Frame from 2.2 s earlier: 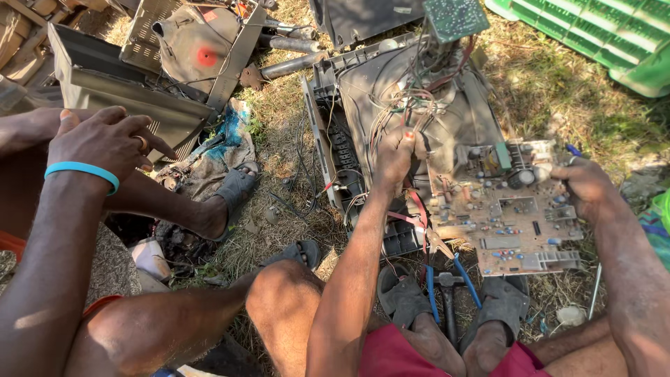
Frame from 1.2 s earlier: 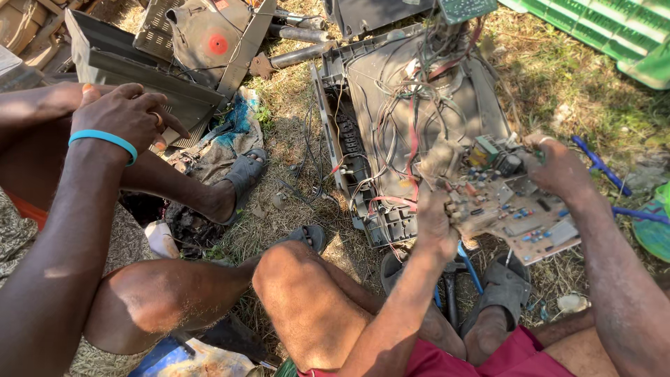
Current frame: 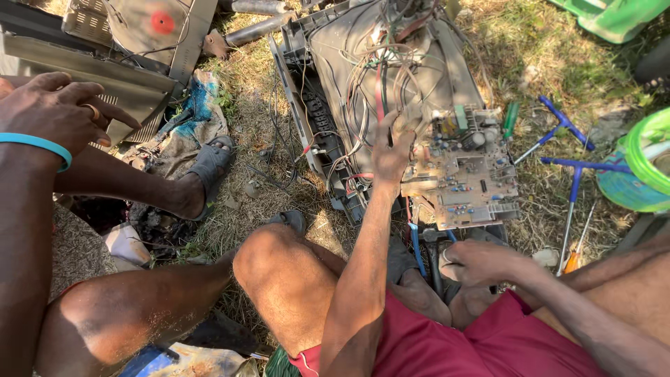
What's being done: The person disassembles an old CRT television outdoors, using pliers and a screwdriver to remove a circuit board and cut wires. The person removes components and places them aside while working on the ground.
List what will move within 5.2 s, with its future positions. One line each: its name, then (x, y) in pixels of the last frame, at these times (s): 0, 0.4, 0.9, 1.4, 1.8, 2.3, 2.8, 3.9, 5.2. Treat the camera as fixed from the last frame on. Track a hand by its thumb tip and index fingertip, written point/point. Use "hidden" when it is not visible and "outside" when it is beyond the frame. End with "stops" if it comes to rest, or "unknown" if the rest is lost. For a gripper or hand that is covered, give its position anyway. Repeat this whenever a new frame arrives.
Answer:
large brown circuit board: (461, 170) (470, 176) (468, 180) (471, 189) (505, 177) (491, 166) (479, 155) (468, 135) (483, 115)
blue-handled cutting pliers: (427, 241) (424, 235) (463, 288) (503, 253) (497, 221) (499, 187) (486, 151) (470, 170) (467, 152)
tangled bundle of red and grey wires: (380, 89) (382, 94) (375, 94) (380, 116) (394, 114) (394, 103) (384, 93) (394, 79) (429, 33)
left hand: (72, 147)/(92, 132) (90, 166)/(90, 126) (76, 177)/(93, 127) (92, 189)/(85, 129) (83, 189)/(90, 135) (96, 174)/(96, 112) (82, 160)/(93, 113) (109, 136)/(127, 88) (133, 127)/(145, 87)
right hand: (448, 268)/(453, 268) (415, 229)/(436, 219) (474, 315)/(468, 296) (520, 309)/(494, 270) (515, 265)/(497, 249) (517, 216)/(499, 206) (487, 161)/(492, 162) (466, 181)/(472, 186) (492, 146)/(463, 167)

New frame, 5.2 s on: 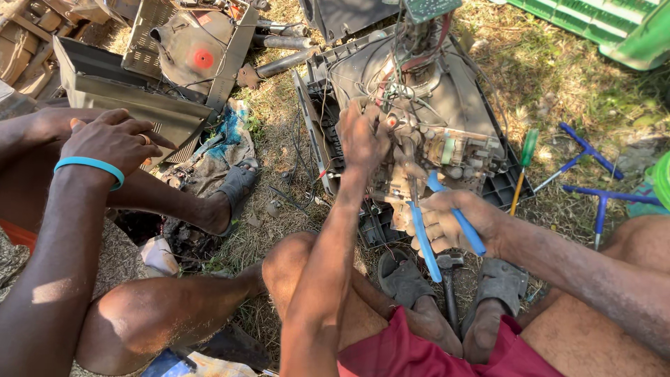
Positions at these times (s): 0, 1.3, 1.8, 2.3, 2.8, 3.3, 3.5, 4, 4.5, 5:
large brown circuit board: (440, 168) (385, 124) (388, 128) (391, 144) (416, 160) (423, 145) (423, 152) (402, 190) (419, 199) (433, 218)
blue-handled cutting pliers: (427, 199) (333, 120) (338, 124) (370, 171) (413, 177) (393, 153) (393, 161) (430, 223) (461, 240) (531, 198)
tangled bundle of red and grey wires: (389, 99) (367, 65) (369, 65) (360, 83) (383, 84) (381, 77) (379, 81) (379, 89) (374, 117) (377, 131)
left hand: (143, 178)/(156, 147) (97, 152)/(125, 116) (86, 159)/(117, 118) (97, 160)/(124, 128) (110, 164)/(143, 133) (111, 165)/(140, 128) (112, 170)/(135, 135) (366, 101)/(374, 110) (392, 177)/(384, 149) (410, 218)/(408, 187)
right hand: (427, 201)/(410, 216) (331, 106)/(322, 118) (332, 110)/(326, 122) (371, 177)/(356, 193) (420, 185)/(395, 190) (398, 148)/(369, 161) (389, 161)/(370, 170) (428, 231)/(419, 245) (457, 254)/(453, 267) (521, 215)/(505, 214)

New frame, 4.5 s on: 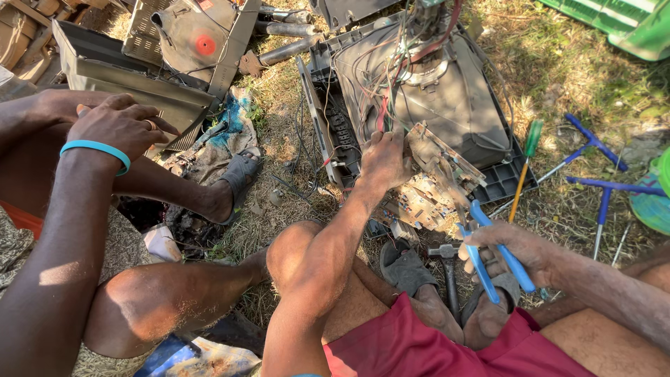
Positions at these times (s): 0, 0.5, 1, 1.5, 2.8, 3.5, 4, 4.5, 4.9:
large brown circuit board: (431, 183) (445, 201) (471, 231) (461, 238) outside hidden hidden hidden hidden
blue-handled cutting pliers: (473, 222) (542, 181) (575, 201) (550, 224) hidden (502, 142) (491, 133) (538, 102) (546, 109)
tangled bundle of red and grey wires: (385, 105) (388, 119) (388, 119) (388, 119) (388, 119) (388, 119) (402, 45) (426, 51) (418, 37)
left hand: (405, 162)/(398, 136) (423, 203)/(421, 172) (464, 241)/(455, 194) (448, 220)/(440, 200) outside (425, 100)/(412, 75) (448, 21)/(437, 15) outside outside
right hand: (469, 235)/(464, 249) (532, 197)/(516, 198) (562, 219)/(552, 213) (533, 234)/(545, 245) (634, 127)/(623, 133) (500, 154)/(495, 153) (480, 144)/(479, 150) (525, 118)/(521, 121) (534, 128)/(526, 130)

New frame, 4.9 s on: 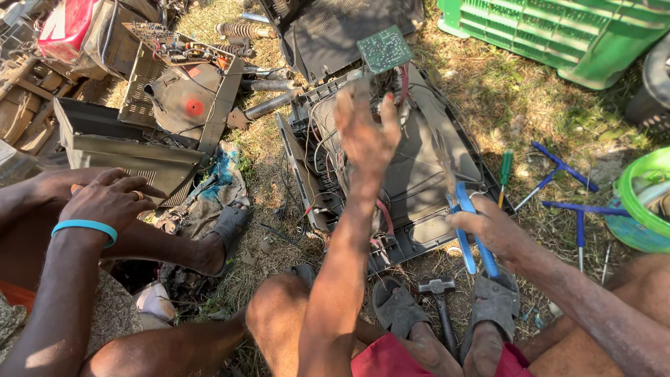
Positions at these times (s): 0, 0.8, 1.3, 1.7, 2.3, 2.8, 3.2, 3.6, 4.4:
blue-handled cutting pliers: (461, 199) (433, 139) (431, 123) (437, 120) (431, 117) (423, 169) (400, 219) (405, 209) (346, 154)
small green circuit board: (384, 50) (392, 41) (392, 34) (394, 34) (320, 82) (253, 126) (222, 220) (249, 208) (289, 189)
tangled bundle of red and grey wires: (340, 152) (362, 140) (361, 124) (364, 121) (333, 48) (316, 146) (285, 184) (319, 163) (314, 137)
left hand: (389, 99)/(369, 75) (384, 62)/(381, 17) (384, 53)/(378, 0) (390, 52)/outside outside (268, 141)/(236, 96) (237, 237)/(197, 209) (303, 164)/(310, 157) (307, 108)/(304, 101)
right hand: (450, 219)/(450, 214) (421, 153)/(428, 148) (416, 134)/(430, 132) (424, 132)/(430, 131) (418, 130)/(419, 132) (415, 181)/(416, 190) (394, 231)/(397, 228) (398, 220)/(400, 219) (342, 158)/(342, 163)

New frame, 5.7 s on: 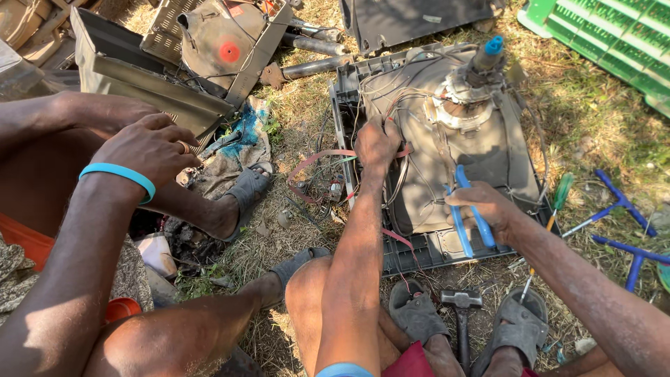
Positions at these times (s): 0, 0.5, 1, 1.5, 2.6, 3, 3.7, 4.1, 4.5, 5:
blue-handled cutting pliers: (460, 188) (428, 157) (418, 119) (410, 116) (380, 119) (441, 209) (554, 271) (599, 280) (566, 276) (581, 309)
tangled bundle of red and grey wires: (389, 141) (393, 142) (384, 125) (381, 121) (368, 121) (382, 134) (399, 136) (405, 173) (395, 174) (385, 180)
left hand: (392, 120)/(387, 120) (389, 120)/(386, 118) (387, 106)/(378, 106) (384, 98)/(381, 94) (364, 105)/(364, 104) (385, 120)/(378, 112) (454, 118)/(447, 119) (491, 164)/(484, 163) (429, 187)/(426, 178) (504, 285)/(498, 270)
right hand: (448, 200)/(448, 204) (423, 158)/(418, 164) (419, 117)/(400, 108) (417, 109)/(390, 126) (375, 118)/(371, 122) (439, 217)/(432, 225) (549, 290)/(531, 280) (590, 291)/(568, 284) (560, 297)/(538, 278) (570, 329)/(565, 321)

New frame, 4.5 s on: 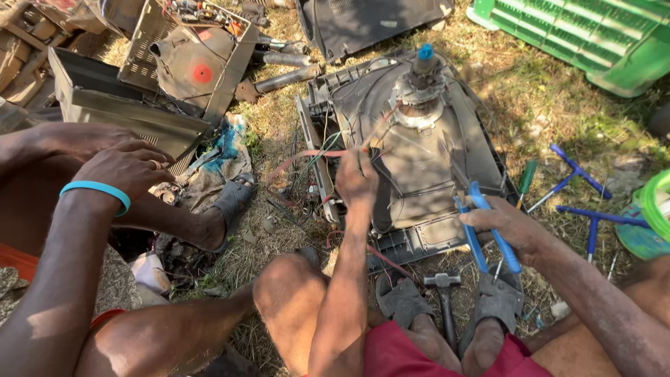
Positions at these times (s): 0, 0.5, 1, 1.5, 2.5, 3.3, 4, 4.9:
blue-handled cutting pliers: (472, 204) (493, 231) (490, 262) (498, 275) (519, 254) (514, 237) (527, 216) (516, 238)
left hand: (363, 150)/(362, 144) (436, 223)/(430, 211) (435, 236)/(437, 238) (399, 237)/(399, 233) (500, 196)/(505, 189) (502, 186)/(510, 178) (521, 167)/(531, 159) (304, 88)/(293, 75)
right hand: (465, 218)/(458, 212) (484, 246)/(485, 245) (488, 285)/(492, 279) (491, 292)/(488, 287) (515, 268)/(533, 270) (511, 253)/(527, 253) (522, 236)/(531, 237) (505, 226)/(506, 231)

